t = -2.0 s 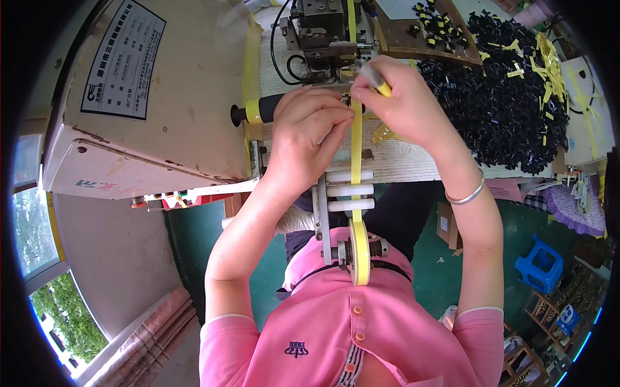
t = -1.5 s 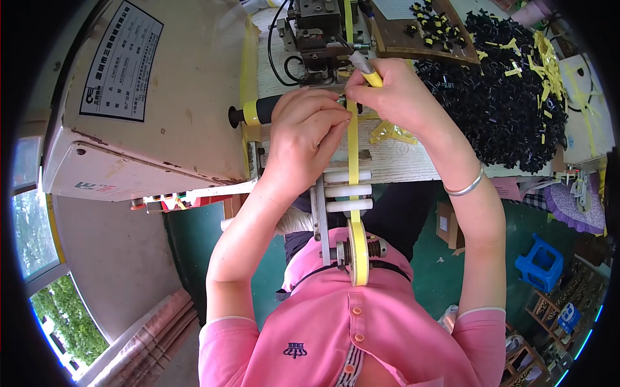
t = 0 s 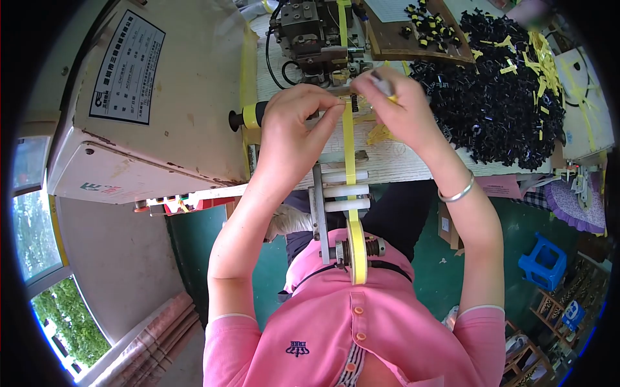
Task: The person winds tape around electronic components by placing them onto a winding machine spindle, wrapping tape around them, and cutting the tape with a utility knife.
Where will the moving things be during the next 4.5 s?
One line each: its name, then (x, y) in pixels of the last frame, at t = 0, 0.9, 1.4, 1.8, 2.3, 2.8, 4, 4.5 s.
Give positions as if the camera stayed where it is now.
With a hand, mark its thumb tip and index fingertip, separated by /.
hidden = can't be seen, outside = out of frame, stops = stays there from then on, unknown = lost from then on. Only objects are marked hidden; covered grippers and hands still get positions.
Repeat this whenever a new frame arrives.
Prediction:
yellow utility knife: (386, 89) (401, 92) (409, 94) (402, 95) (394, 97) (398, 97) (388, 104) (392, 106)
left hand: (335, 111)/(333, 106) (349, 105)/(346, 97) (347, 106)/(343, 98) (346, 107)/(341, 99) (348, 104)/(345, 98) (345, 105)/(342, 99) (341, 113)/(348, 103) (342, 112)/(346, 103)
right hand: (354, 89)/(358, 93) (369, 95)/(375, 101) (377, 95)/(383, 100) (369, 95)/(375, 99) (363, 95)/(369, 100) (368, 96)/(373, 102) (363, 100)/(372, 103) (365, 103)/(373, 103)

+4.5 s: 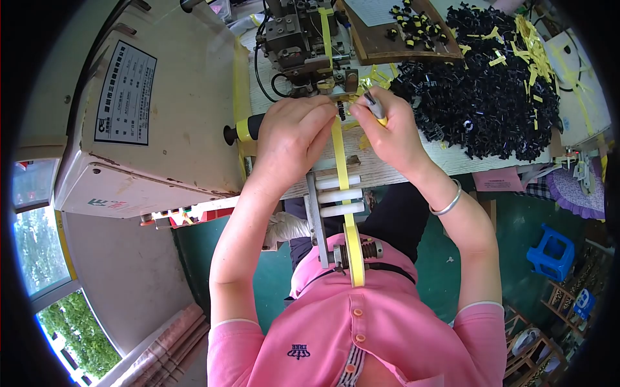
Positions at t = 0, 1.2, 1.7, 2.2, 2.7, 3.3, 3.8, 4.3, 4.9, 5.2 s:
yellow utility knife: (377, 110) (366, 151) (358, 157) (356, 157) (350, 157) (364, 149) (391, 141) (407, 144) (432, 139) (419, 141)
short yellow tape piece: hidden hidden hidden hidden hidden hidden hidden (391, 133) (393, 120) (363, 108)
left hand: (328, 120)/(331, 111) (332, 113)/(330, 111) (334, 113)/(330, 111) (328, 97)/(322, 96) (328, 113)/(326, 104) (330, 112)/(328, 103) (328, 112)/(326, 106) (329, 112)/(329, 105) (385, 116)/(384, 113) (361, 110)/(362, 111)
right hand: (350, 110)/(358, 108) (357, 134)/(351, 150) (350, 133)/(345, 154) (346, 134)/(343, 152) (340, 134)/(336, 150) (341, 152)/(356, 146) (366, 139)/(378, 143) (397, 144)/(403, 139) (402, 148)/(403, 144) (400, 143)/(403, 135)

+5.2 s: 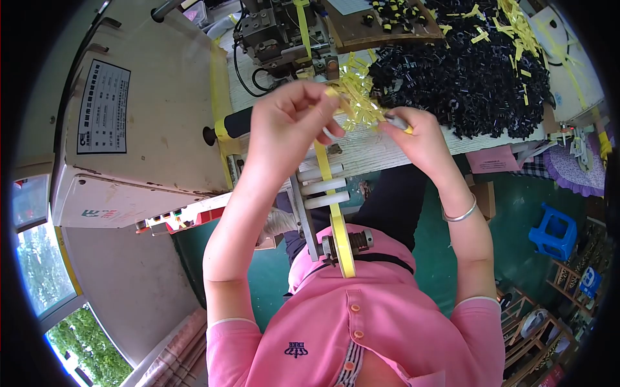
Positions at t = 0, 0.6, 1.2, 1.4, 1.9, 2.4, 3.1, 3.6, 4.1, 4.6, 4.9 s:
yellow utility knife: (400, 124) (381, 126) (357, 120) (348, 115) (341, 113) (345, 115) (354, 106) (353, 93) (349, 90) (349, 106) (362, 121)
short yellow tape piece: (333, 94) (347, 129) (328, 122) (323, 119) hidden hidden (317, 111) (307, 100) (306, 99) hidden hidden
left hand: (330, 95)/(333, 97) (342, 130)/(340, 132) (291, 103)/(298, 91) (294, 107)/(302, 94) (296, 105)/(302, 94) (305, 101)/(301, 95) (310, 113)/(302, 95) (306, 108)/(302, 96) (307, 106)/(302, 96) (311, 109)/(307, 102) (307, 108)/(305, 104)
right hand: (380, 127)/(384, 118) (353, 135)/(358, 132) (334, 131)/(333, 131) (326, 128)/(325, 128) (318, 124)/(316, 124) (321, 125)/(317, 122) (329, 109)/(328, 110) (331, 100)/(329, 101) (327, 96)/(330, 99) (329, 108)/(335, 105) (344, 117)/(346, 122)

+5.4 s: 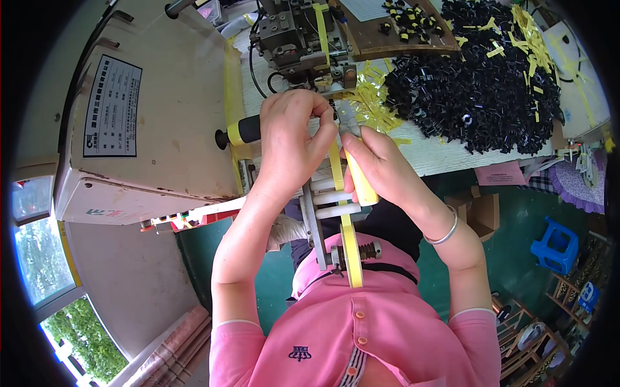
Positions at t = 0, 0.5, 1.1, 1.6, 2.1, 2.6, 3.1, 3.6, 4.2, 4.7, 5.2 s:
yellow utility knife: (356, 158) (353, 165) (352, 163) (378, 134) (387, 137) (395, 139) (362, 111) (420, 113) (443, 88) (351, 130) (370, 103)
black plastic bobbin: hidden hidden hidden hidden hidden hidden hidden hidden (414, 89) (332, 110) (333, 109)
left hand: (322, 114)/(320, 113) (323, 114)/(320, 113) (306, 104)/(304, 117) (326, 133)/(320, 104) (325, 132)/(323, 101) (323, 118)/(319, 102) (300, 121)/(296, 107) (300, 120)/(297, 107) (302, 120)/(297, 109) (310, 121)/(305, 107) (326, 119)/(324, 98)
right hand: (345, 135)/(345, 155) (342, 134)/(338, 154) (343, 132)/(337, 154) (368, 142)/(372, 146) (367, 135)/(365, 124) (386, 146)/(389, 130) (374, 103)/(368, 84) (422, 108)/(421, 97) (414, 93)/(418, 82) (342, 129)/(341, 115) (342, 108)/(341, 114)

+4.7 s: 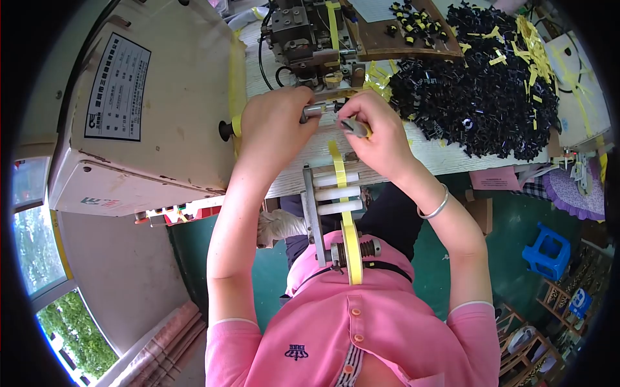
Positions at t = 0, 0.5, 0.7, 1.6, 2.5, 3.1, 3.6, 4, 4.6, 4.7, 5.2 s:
yellow utility knife: (356, 128) (377, 102) (365, 99) (371, 24) (379, 102) (377, 122) (366, 86) (375, 92) (370, 85) (363, 99) (367, 104)
left hand: (316, 116)/(312, 103) (333, 116)/(332, 95) (333, 115)/(329, 95) (330, 114)/(326, 103) (330, 115)/(323, 103) (327, 113)/(321, 102) (329, 109)/(324, 102) (332, 108)/(326, 105) (328, 113)/(328, 106) (329, 112)/(328, 105) (334, 102)/(328, 96)
right hand: (347, 126)/(349, 112) (350, 105)/(348, 111) (340, 111)/(343, 114) (339, 10)/(332, 15) (355, 108)/(358, 110) (347, 126)/(348, 131) (339, 91)/(348, 87) (348, 97)/(357, 95) (348, 95)/(358, 97) (346, 99)/(356, 100) (347, 100)/(357, 98)

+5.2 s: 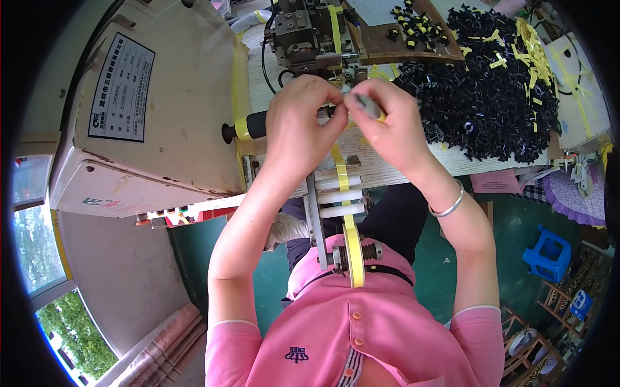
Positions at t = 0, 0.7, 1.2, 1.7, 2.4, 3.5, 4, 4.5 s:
yellow utility knife: (369, 107) (370, 133) (371, 135) (375, 131) (397, 122) (371, 150) (375, 129) (353, 90)
yellow tape strip on roll: (342, 169) (342, 169) (342, 169) (342, 169) (342, 169) (345, 167) (347, 158) (340, 156)
left hand: (336, 106)/(331, 99) (337, 107)/(329, 103) (337, 107)/(328, 103) (331, 104)/(321, 101) (327, 118)/(327, 107) (324, 127)/(322, 117) (327, 113)/(327, 105) (325, 132)/(328, 125)
right hand: (350, 104)/(359, 101) (356, 115)/(353, 137) (356, 116)/(356, 139) (352, 108)/(356, 133) (389, 102)/(375, 112) (350, 145)/(355, 133) (356, 132)/(359, 123) (335, 104)/(337, 100)

